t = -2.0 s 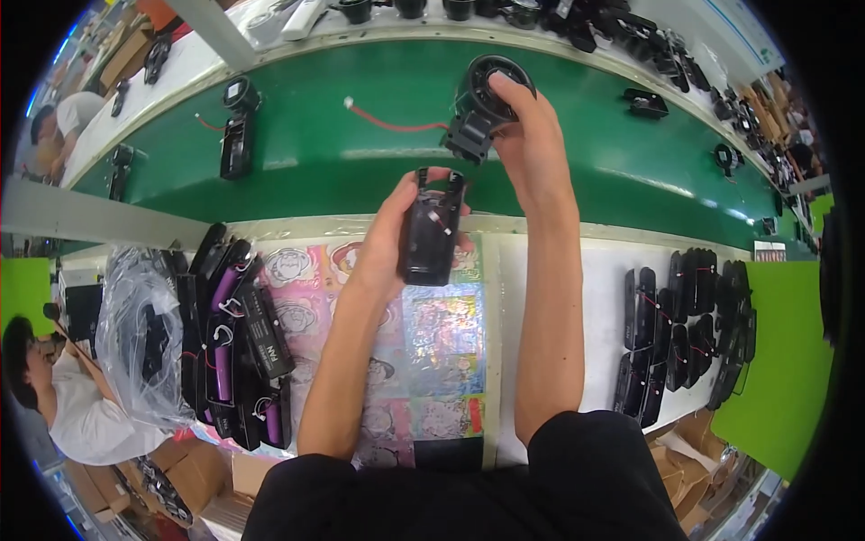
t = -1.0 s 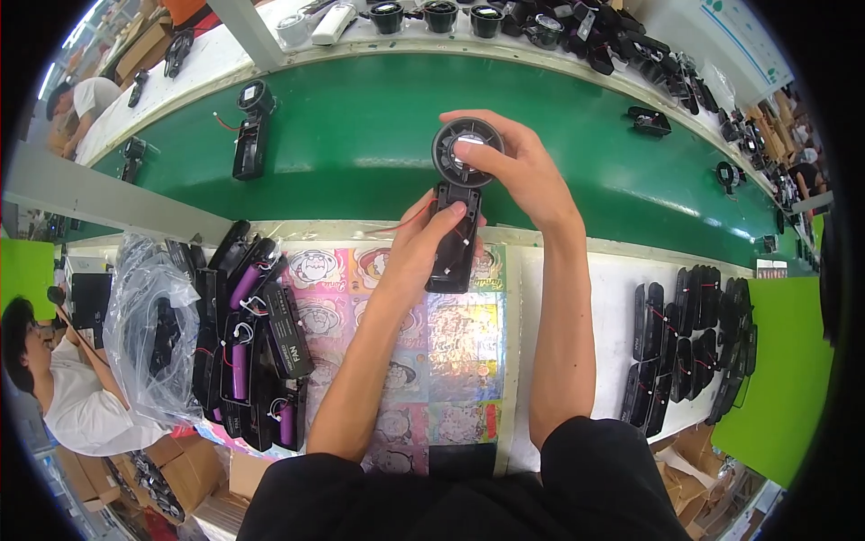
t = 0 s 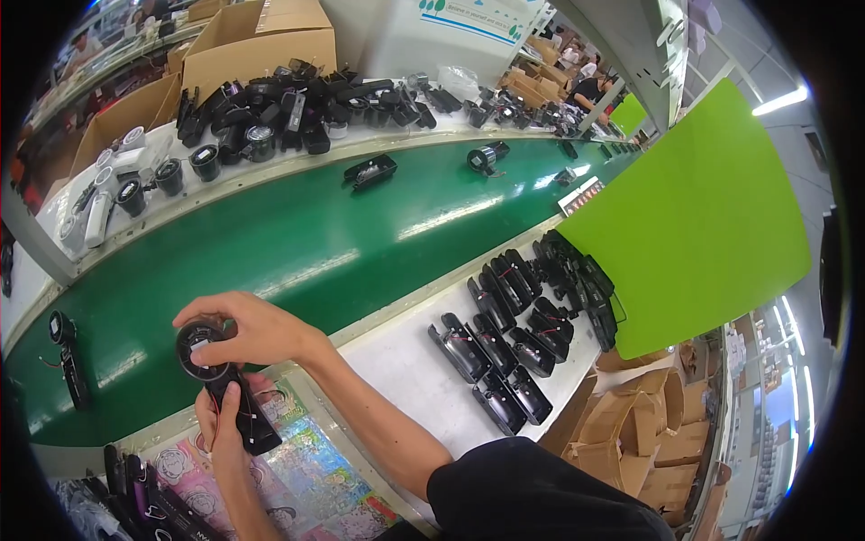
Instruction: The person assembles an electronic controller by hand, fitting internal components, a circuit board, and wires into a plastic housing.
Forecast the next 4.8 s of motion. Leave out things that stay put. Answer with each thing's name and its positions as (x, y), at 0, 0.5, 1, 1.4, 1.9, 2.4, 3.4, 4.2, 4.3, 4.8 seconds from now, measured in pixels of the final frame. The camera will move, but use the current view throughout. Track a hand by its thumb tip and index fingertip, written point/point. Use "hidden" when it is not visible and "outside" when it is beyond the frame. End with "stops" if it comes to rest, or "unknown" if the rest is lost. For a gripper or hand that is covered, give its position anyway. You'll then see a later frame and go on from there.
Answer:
round black fan head: (205, 348) (138, 365) (124, 378) (147, 345) (158, 344) (153, 329) (200, 241) stops
black plastic handle housing: (250, 419) (209, 410) (191, 405) (210, 398) (224, 408) (215, 378) (215, 301) stops
left hand: (230, 381)/(231, 366) (173, 379)/(176, 365) (158, 387)/(166, 374) (168, 373)/(177, 363) (184, 371)/(189, 357) (177, 369)/(184, 355) (201, 378)/(198, 360) (232, 365)/(240, 359) (232, 363)/(237, 356) (246, 340)/(246, 337)
right hand: (202, 363)/(183, 325) (213, 395)/(207, 315) (213, 419)/(190, 366) (201, 369)/(191, 367) (183, 369)/(180, 315) (218, 376)/(210, 361) (515, 501)/(318, 534) (367, 173)/(351, 178) (356, 176)/(356, 175) (435, 161)/(446, 150)

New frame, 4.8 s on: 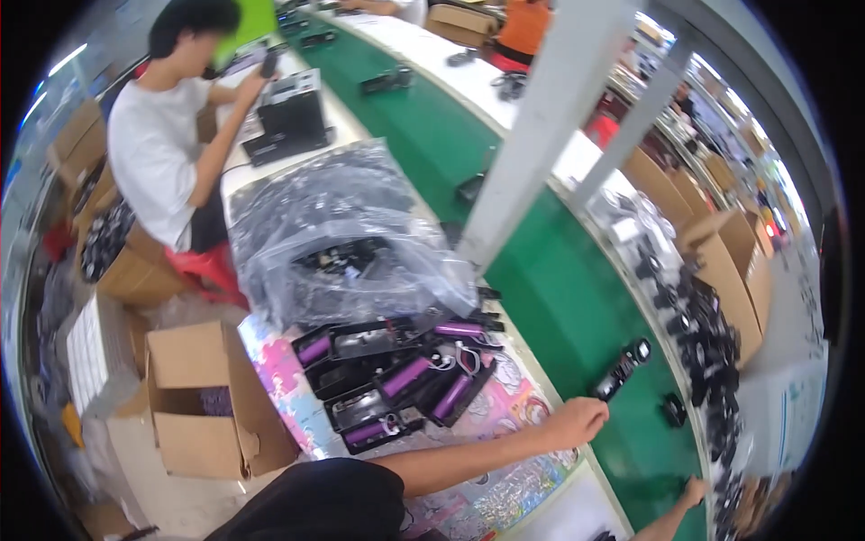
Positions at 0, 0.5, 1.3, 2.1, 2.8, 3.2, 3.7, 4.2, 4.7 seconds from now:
round black fan head: hidden hidden (638, 447) (627, 396) (606, 412) (591, 422) (590, 413) (590, 407) (586, 402)
small black hinge bracket: hidden hidden hidden hidden (557, 308) (650, 387) (630, 377) (611, 379) (603, 368)
left hand: (601, 416)/(601, 414) (611, 413)/(612, 411) (623, 461)/(640, 443) (628, 388)/(627, 403) (610, 424)/(628, 396) (609, 412)/(615, 406) (608, 388)/(609, 393) (598, 374)/(606, 383) (597, 365)/(602, 371)
right hand: (690, 476)/(699, 479) (710, 470)/(718, 477) (636, 454)/(656, 426) (375, 268)/(378, 255) (558, 317)/(561, 279) (652, 397)/(663, 380) (632, 387)/(634, 373) (618, 383)/(618, 371) (613, 374)/(616, 358)

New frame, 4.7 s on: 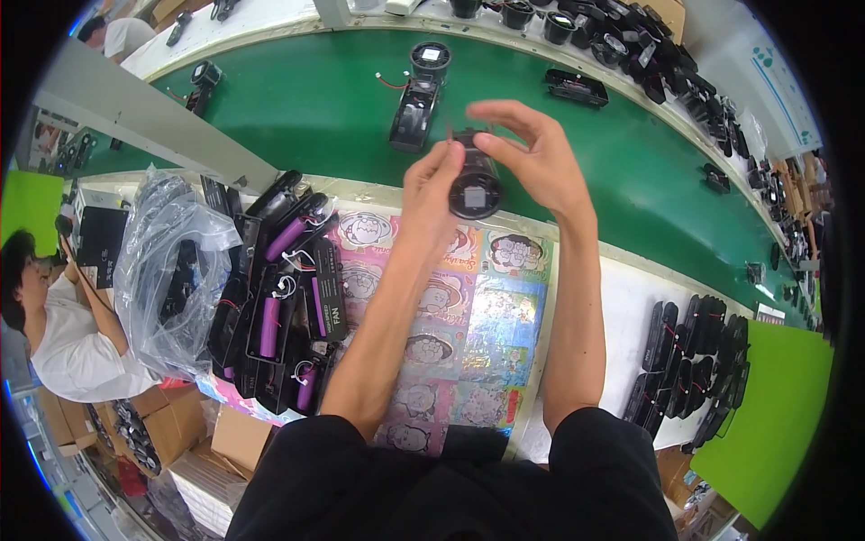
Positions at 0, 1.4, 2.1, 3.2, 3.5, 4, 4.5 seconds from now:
round black fan head: (474, 193) (638, 120) (662, 111) (512, 135) (511, 140) (502, 139) (458, 130)
black plastic handle housing: (576, 88) (551, 75) (528, 176) (496, 232) (498, 237) (501, 239) (502, 213)
small black hinge bracket: (468, 139) (706, 100) (693, 93) (503, 181) (504, 187) (505, 188) (493, 165)
left hand: (453, 142)/(474, 142) (525, 89)/(501, 54) (491, 125)/(515, 130) (509, 185)/(516, 177) (510, 187)/(518, 176) (509, 182)/(519, 180) (465, 162)/(503, 166)
right hand: (482, 137)/(475, 116) (643, 111)/(640, 100) (665, 105)/(651, 98) (500, 121)/(482, 114) (499, 126)/(485, 119) (491, 153)/(486, 118) (485, 150)/(485, 132)

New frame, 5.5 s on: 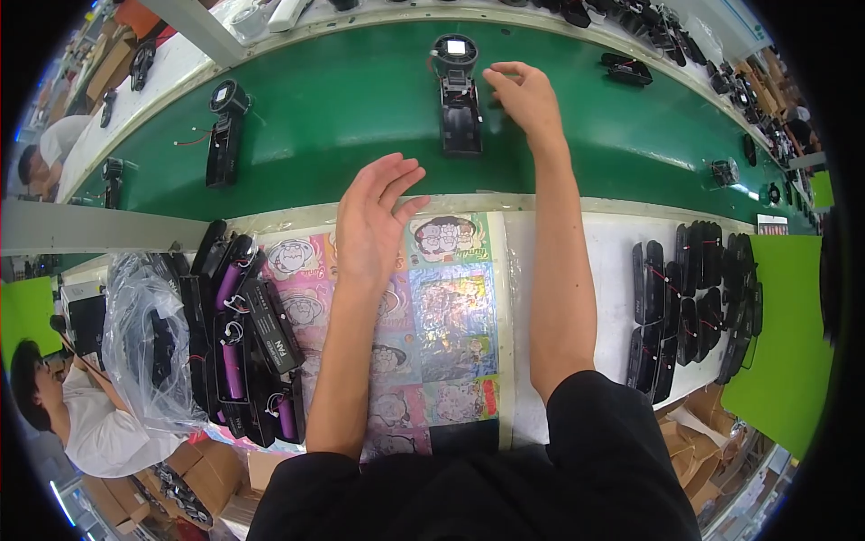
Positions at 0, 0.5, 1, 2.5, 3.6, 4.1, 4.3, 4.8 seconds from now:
round black fan head: (724, 172) (724, 172) (751, 190) (425, 144) (396, 169) (379, 181) (396, 199) (392, 209)
small black hinge bracket: hidden hidden hidden hidden (153, 360) (522, 50) (438, 76) (394, 129)
left hand: (365, 170)/(400, 156) (376, 167)/(400, 153) (421, 164)/(437, 154) (464, 116)/(459, 94) (411, 119)/(437, 115) (411, 160)/(416, 117) (417, 173)/(419, 133) (383, 152)/(412, 142)
right hand: (489, 73)/(497, 73) (540, 85)/(555, 69) (707, 166)/(720, 155) (169, 362)/(167, 349) (151, 358)/(149, 343) (515, 53)/(517, 12) (439, 85)/(442, 40) (391, 119)/(391, 98)

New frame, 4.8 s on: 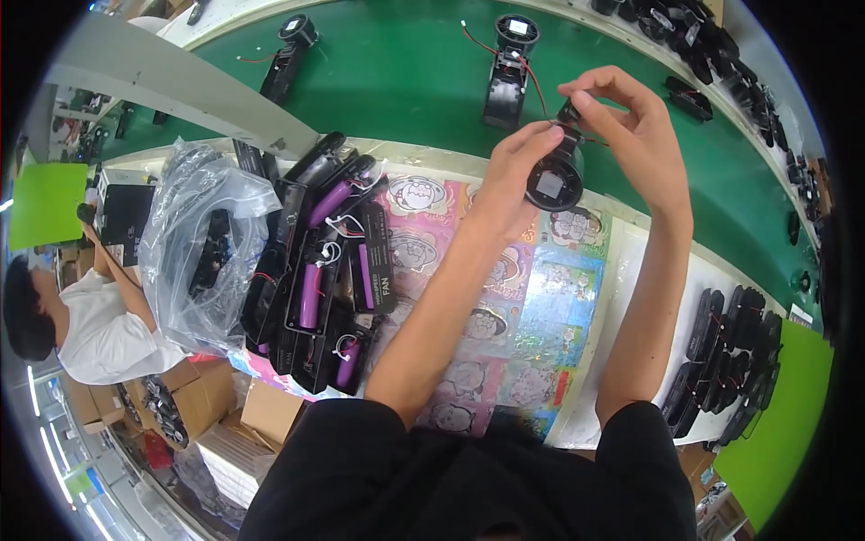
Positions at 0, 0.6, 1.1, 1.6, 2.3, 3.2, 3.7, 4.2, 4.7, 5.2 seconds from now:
round black fan head: (553, 183) (563, 179) (546, 182) (549, 174) (779, 158) (804, 193) (758, 127) (624, 117) (602, 123) (616, 135)
black plastic handle housing: (688, 97) (688, 97) (688, 97) (688, 97) hidden (648, 114) (585, 212) (569, 216) (569, 216) (575, 219)
small black hinge bracket: (572, 112) (572, 118) (559, 122) (540, 115) (737, 81) (748, 100) (677, 89) (588, 151) (577, 162) (584, 170)
left hand: (549, 127)/(569, 129) (579, 169)/(572, 132) (537, 123)/(553, 126) (508, 107)/(531, 113) (622, 83)/(599, 56) (576, 54)/(591, 66) (542, 148)/(578, 161) (569, 169)/(578, 161) (577, 168)/(584, 170) (585, 180)/(587, 172)
right hand: (578, 103)/(573, 84) (587, 131)/(564, 90) (570, 135)/(543, 98) (548, 120)/(534, 86) (719, 103)/(708, 86) (750, 127)/(730, 136) (713, 91)/(686, 76) (598, 84)/(578, 89) (575, 105)/(564, 97) (581, 119)/(572, 106)

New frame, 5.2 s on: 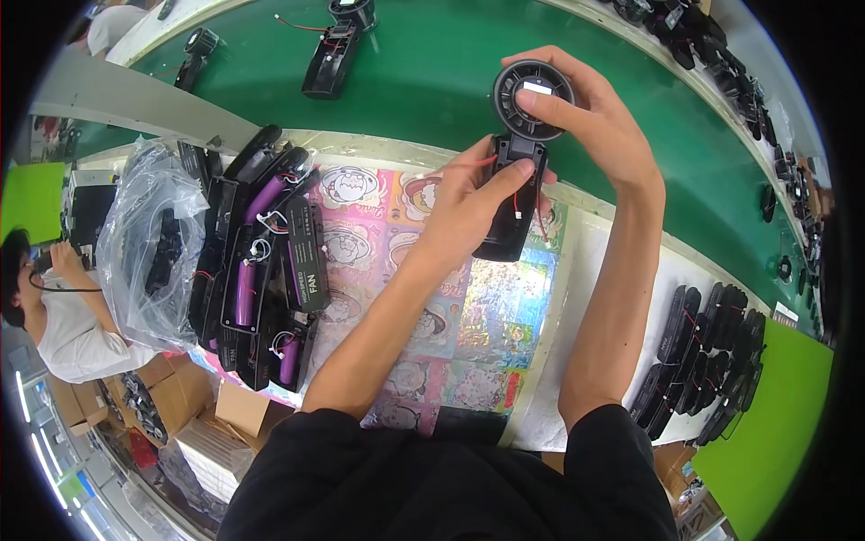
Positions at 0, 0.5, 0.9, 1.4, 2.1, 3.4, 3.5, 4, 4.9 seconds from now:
round black fan head: (532, 99) (517, 91) (588, 69) (632, 82) (590, 39) stops
black plastic handle housing: (510, 207) (496, 203) (544, 131) (617, 142) (586, 96) stops
small black hinge bracket: (522, 150) (508, 142) (569, 96) (623, 110) (590, 66) stops
left hand: (531, 163)/(536, 154) (515, 146)/(529, 146) (492, 137)/(506, 125) (511, 156)/(528, 149) unknown
right hand: (522, 94)/(517, 82) (515, 102)/(511, 71) (592, 66)/(585, 71) (649, 87)/(650, 83) (608, 172)/(649, 84) unknown

